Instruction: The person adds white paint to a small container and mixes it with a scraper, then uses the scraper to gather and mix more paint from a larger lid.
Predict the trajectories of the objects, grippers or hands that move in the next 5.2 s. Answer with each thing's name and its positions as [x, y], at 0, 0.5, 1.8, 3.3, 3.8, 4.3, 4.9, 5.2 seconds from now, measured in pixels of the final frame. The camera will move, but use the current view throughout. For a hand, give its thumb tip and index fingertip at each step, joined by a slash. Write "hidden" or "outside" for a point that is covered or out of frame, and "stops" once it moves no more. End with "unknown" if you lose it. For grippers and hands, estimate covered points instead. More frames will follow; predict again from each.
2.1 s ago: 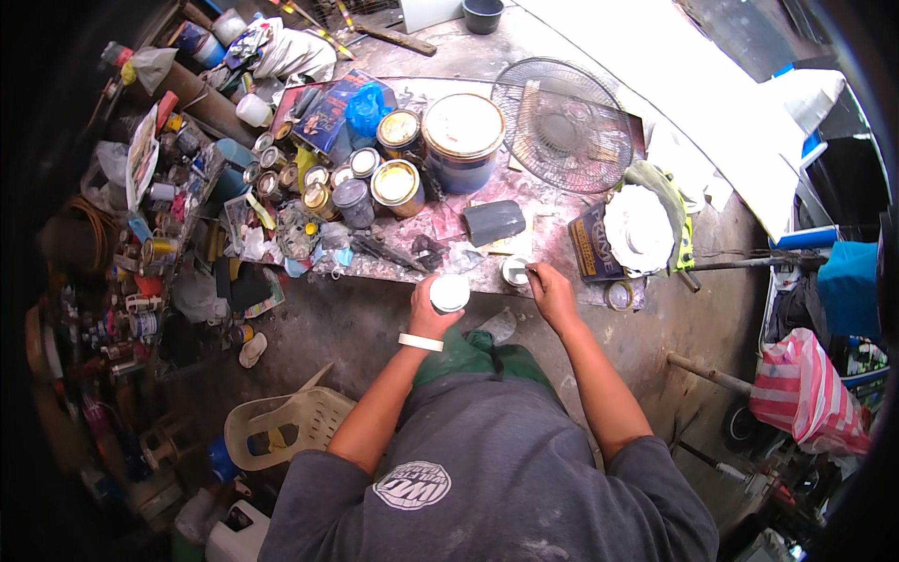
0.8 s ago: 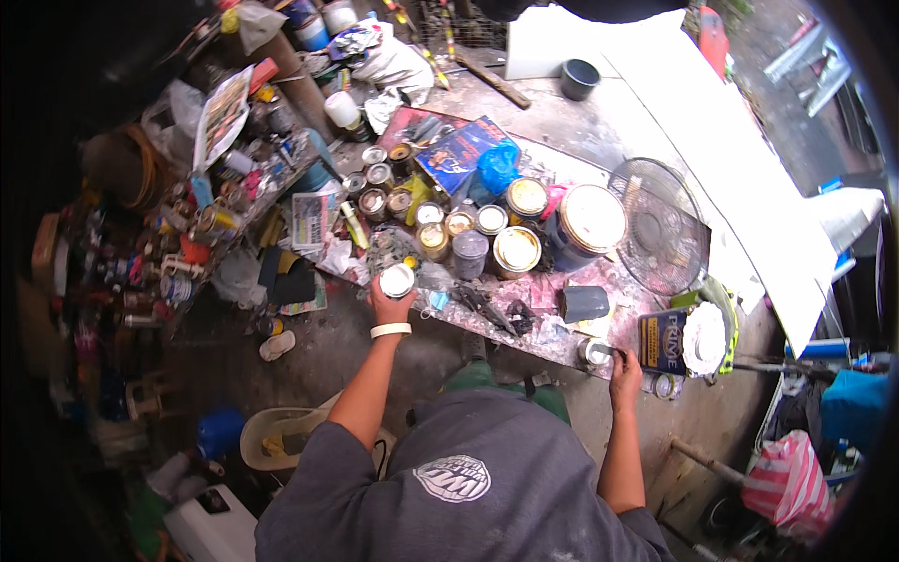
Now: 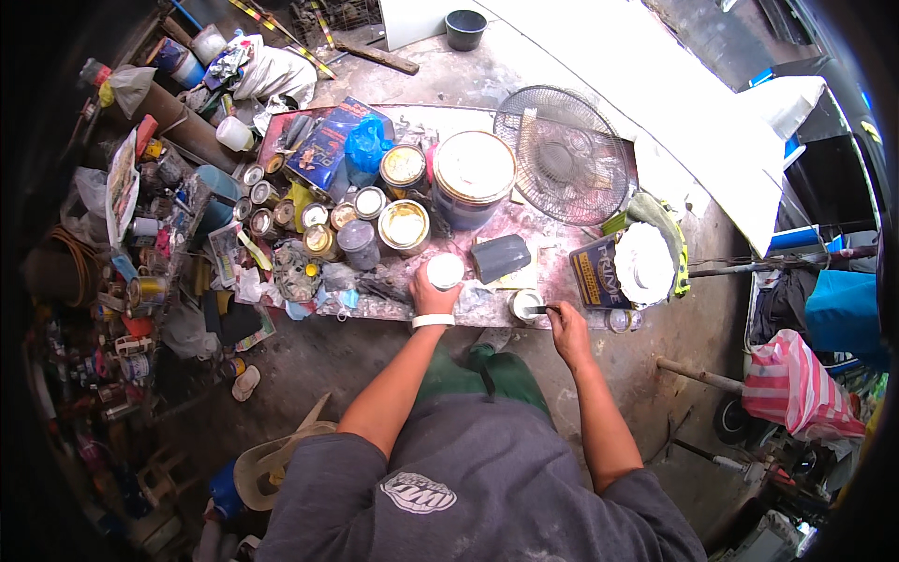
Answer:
open mixing jar of white paint: [527, 305] [527, 305] [526, 304] [545, 330] [524, 323] [527, 322] [537, 323] [545, 329]
long flat metal scraper: [542, 309] [544, 297] [540, 309] [568, 336] [555, 327] [548, 333] [564, 333] [572, 333]
left hand: [460, 285]/[428, 258] [447, 270]/[416, 251] [531, 319]/[514, 290] [537, 346]/[543, 302] [521, 342]/[525, 297] [516, 342]/[527, 295] [522, 342]/[534, 295] [528, 346]/[541, 298]
right hand: [551, 311]/[552, 304] [551, 305]/[551, 300] [549, 311]/[549, 304] [567, 340]/[570, 331] [559, 335]/[560, 326] [552, 340]/[557, 328] [559, 345]/[565, 333] [570, 344]/[578, 333]

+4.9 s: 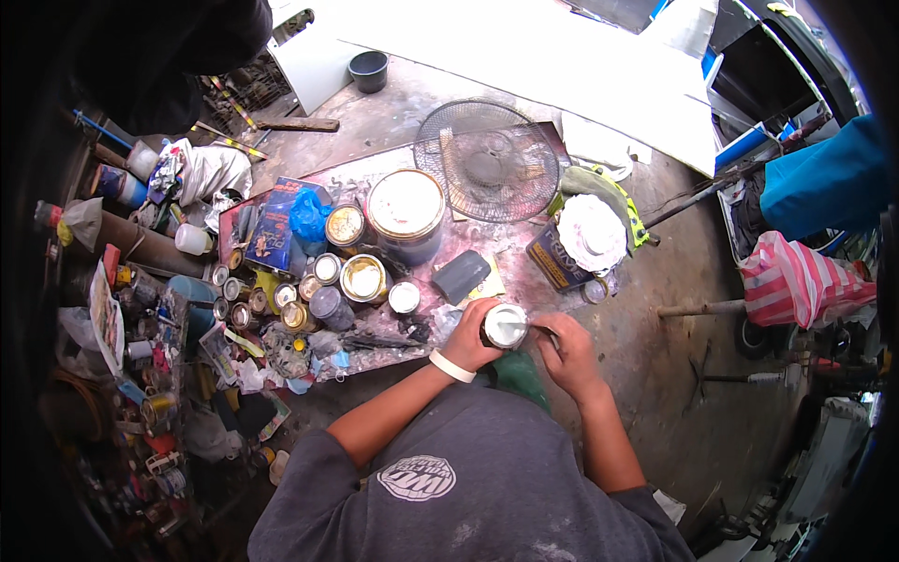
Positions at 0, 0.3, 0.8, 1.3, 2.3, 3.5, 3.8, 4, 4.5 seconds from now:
long flat metal scraper: [531, 326] [540, 324] [577, 320] [548, 335] [550, 334] [556, 326] [554, 325] [548, 334] [541, 337]
left hand: [505, 347]/[499, 300] [511, 348]/[505, 301] [514, 346]/[509, 299] [518, 350]/[515, 301] stops
right hand: [532, 338]/[532, 326] [542, 334]/[544, 322] [605, 316]/[604, 306] [550, 340]/[553, 328] stops

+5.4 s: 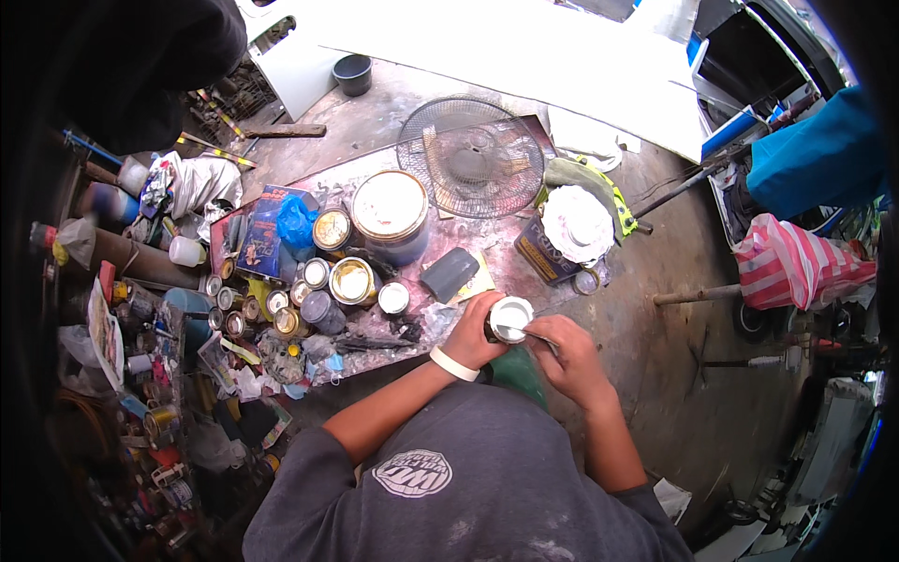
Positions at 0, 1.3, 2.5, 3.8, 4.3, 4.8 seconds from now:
long flat metal scraper: [528, 334] [533, 317] [535, 319] [526, 325] [559, 310] [597, 312]
right hand: [537, 337]/[534, 324] [539, 328]/[540, 314] [538, 329]/[537, 315] [532, 329]/[530, 316] [572, 304]/[571, 296] [632, 311]/[629, 301]

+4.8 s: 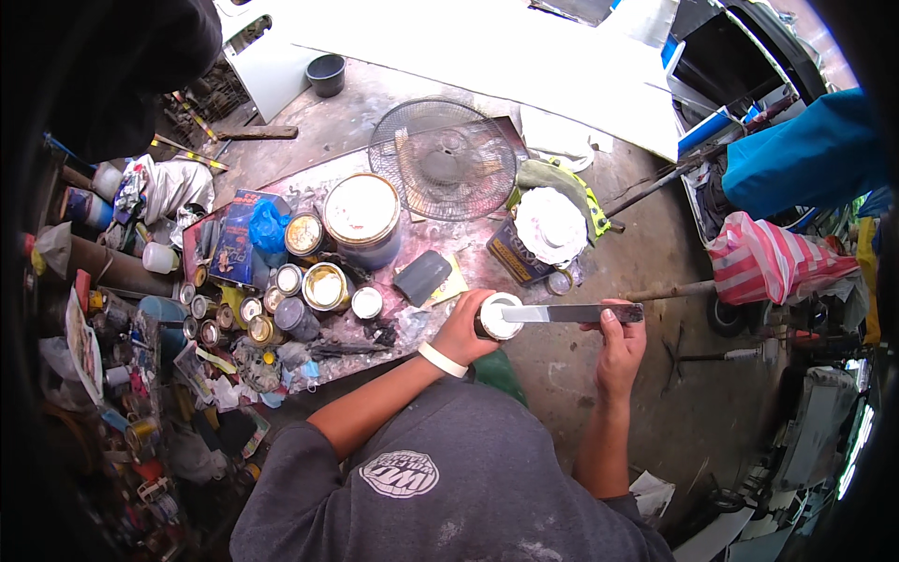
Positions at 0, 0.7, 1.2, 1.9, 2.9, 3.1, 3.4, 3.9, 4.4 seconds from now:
open mixing jar of white paint: [500, 316] [526, 294] [535, 281] [556, 284] [539, 294] stops
long flat metal scraper: [572, 313] [602, 290] [588, 263] [610, 232] [605, 231] [604, 232] [606, 229] stops
left hand: [499, 341]/[495, 291] [527, 320]/[521, 267] [543, 304]/[531, 257] [561, 303]/[542, 257] [550, 313]/[527, 266] [548, 313]/[524, 267] stops
right hand: [607, 312]/[604, 302] [626, 294]/[624, 283] [622, 251]/[615, 246] [643, 220]/[636, 215] stops

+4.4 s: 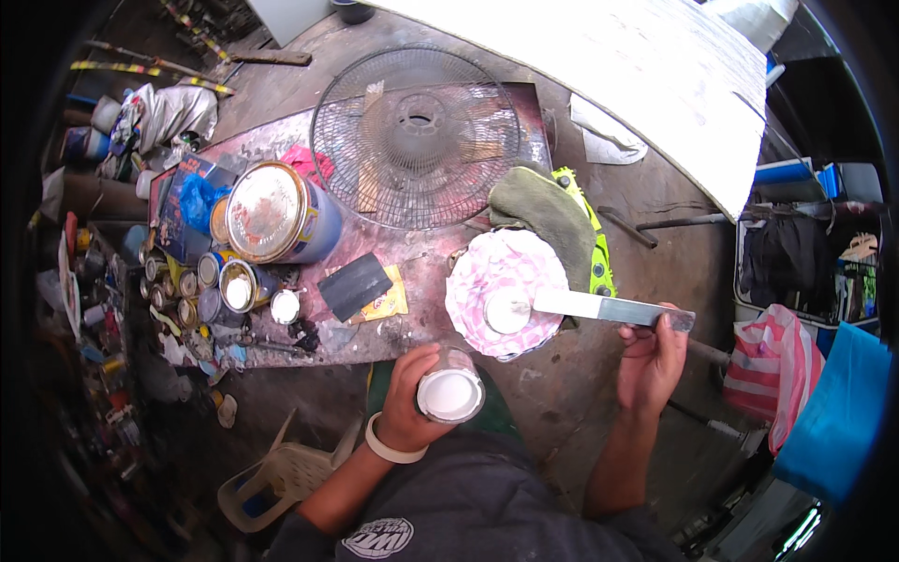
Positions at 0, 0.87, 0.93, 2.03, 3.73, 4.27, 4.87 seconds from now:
open mixing jar of white paint: [451, 391] [436, 369] [434, 369] [404, 372] [401, 343] [396, 365] [377, 376]
long flat metal scraper: [611, 309] [585, 369] [579, 381] [414, 408] [418, 367] [384, 417] [354, 429]
left hand: [465, 406]/[437, 358] [449, 385]/[426, 338] [446, 386]/[424, 339] [404, 389]/[409, 342] [402, 360]/[405, 308] [391, 383]/[397, 333] [376, 395]/[376, 345]
right hand: [667, 318]/[661, 303] [649, 368]/[644, 352] [642, 384]/[638, 365] [407, 428]/[412, 415] [407, 395]/[410, 376] [394, 426]/[392, 413] [367, 436]/[362, 427]

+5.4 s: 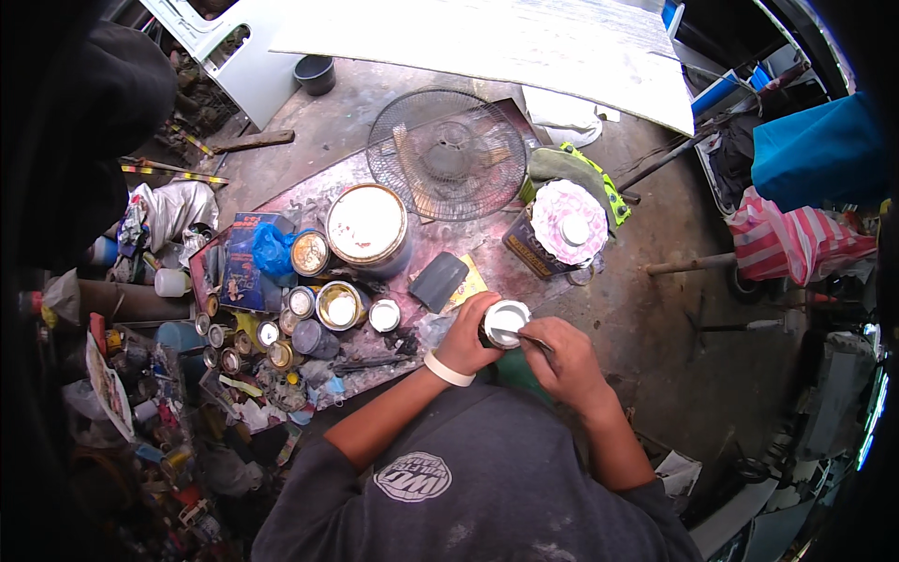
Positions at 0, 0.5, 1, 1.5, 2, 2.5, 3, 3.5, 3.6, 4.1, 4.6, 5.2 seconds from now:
open mixing jar of white paint: [506, 325] [511, 323] [515, 325] [514, 329] [512, 327] [514, 323] [516, 325] [517, 326] [517, 325] [518, 321] [522, 322] [526, 311]
long flat metal scraper: [524, 336] [540, 328] [549, 325] [547, 329] [544, 337] [539, 344] [538, 340] [544, 334] [545, 344] [539, 335] [558, 321] [585, 324]
left hand: [509, 347]/[499, 297] [514, 342]/[500, 298] [516, 345]/[504, 298] [516, 350]/[506, 300] [515, 347]/[504, 298] [514, 344]/[507, 296] [515, 346]/[509, 298] [516, 347]/[510, 298] [516, 347]/[510, 298] [518, 343]/[512, 293] [522, 343]/[514, 294] [522, 332]/[519, 282]
right hand: [533, 339]/[533, 326] [542, 338]/[545, 324] [548, 342]/[549, 330] [549, 344]/[547, 330] [548, 346]/[545, 331] [549, 346]/[546, 334] [550, 346]/[548, 333] [552, 345]/[550, 330] [551, 349]/[548, 335] [553, 344]/[547, 329] [561, 339]/[560, 324] [594, 336]/[594, 322]

